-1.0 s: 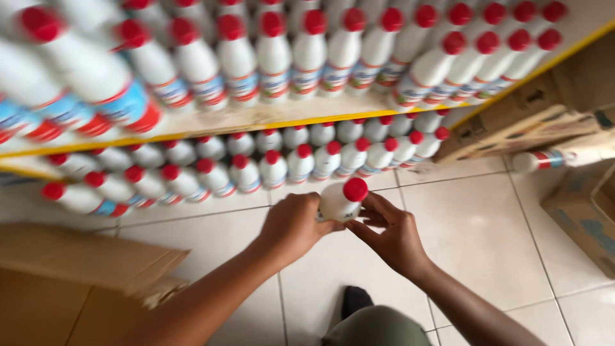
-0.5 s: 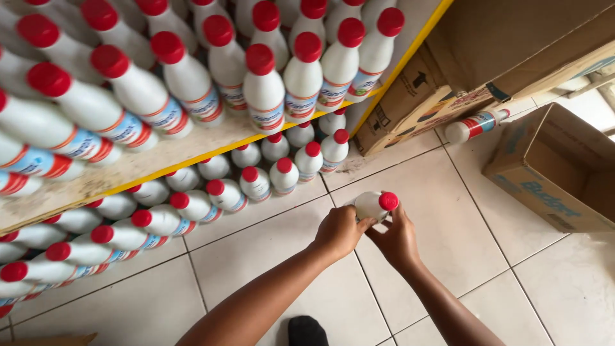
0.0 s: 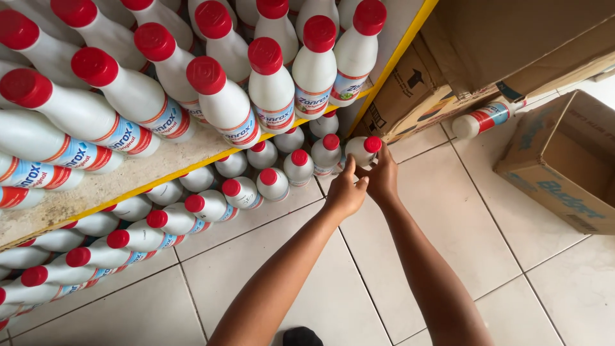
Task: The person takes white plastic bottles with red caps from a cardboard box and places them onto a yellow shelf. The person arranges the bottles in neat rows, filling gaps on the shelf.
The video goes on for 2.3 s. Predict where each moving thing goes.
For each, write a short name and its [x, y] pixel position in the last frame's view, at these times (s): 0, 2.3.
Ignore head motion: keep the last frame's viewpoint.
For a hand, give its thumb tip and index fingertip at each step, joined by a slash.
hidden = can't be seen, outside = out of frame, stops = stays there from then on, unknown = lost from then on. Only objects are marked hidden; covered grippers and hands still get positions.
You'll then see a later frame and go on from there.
right hand: [352, 164]/[370, 142] outside

